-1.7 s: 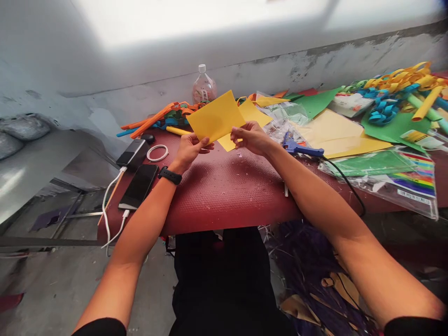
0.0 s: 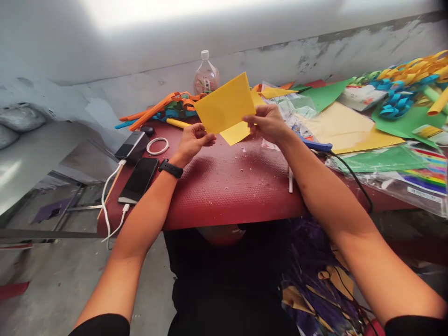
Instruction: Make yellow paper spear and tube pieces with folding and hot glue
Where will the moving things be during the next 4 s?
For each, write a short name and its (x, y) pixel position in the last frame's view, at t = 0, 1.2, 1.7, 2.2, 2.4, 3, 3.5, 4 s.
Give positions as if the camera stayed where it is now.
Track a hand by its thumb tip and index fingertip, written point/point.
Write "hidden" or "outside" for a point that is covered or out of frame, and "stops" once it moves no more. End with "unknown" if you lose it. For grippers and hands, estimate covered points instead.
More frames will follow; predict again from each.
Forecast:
creased yellow paper sheet: (225, 105) (226, 107) (226, 116) (236, 150) (230, 161) (225, 160) stops
left hand: (220, 135)/(211, 132) (213, 124)/(205, 130) (210, 122)/(201, 129) (217, 126)/(212, 120) (231, 135)/(224, 135) (224, 138)/(220, 141) (224, 133)/(218, 139) (226, 128)/(216, 137)
right hand: (238, 118)/(249, 119) (246, 108)/(252, 106) (242, 116)/(252, 111) (237, 131)/(235, 121) (231, 140)/(227, 128) (221, 141)/(227, 142) (218, 137)/(229, 138) (219, 133)/(233, 136)

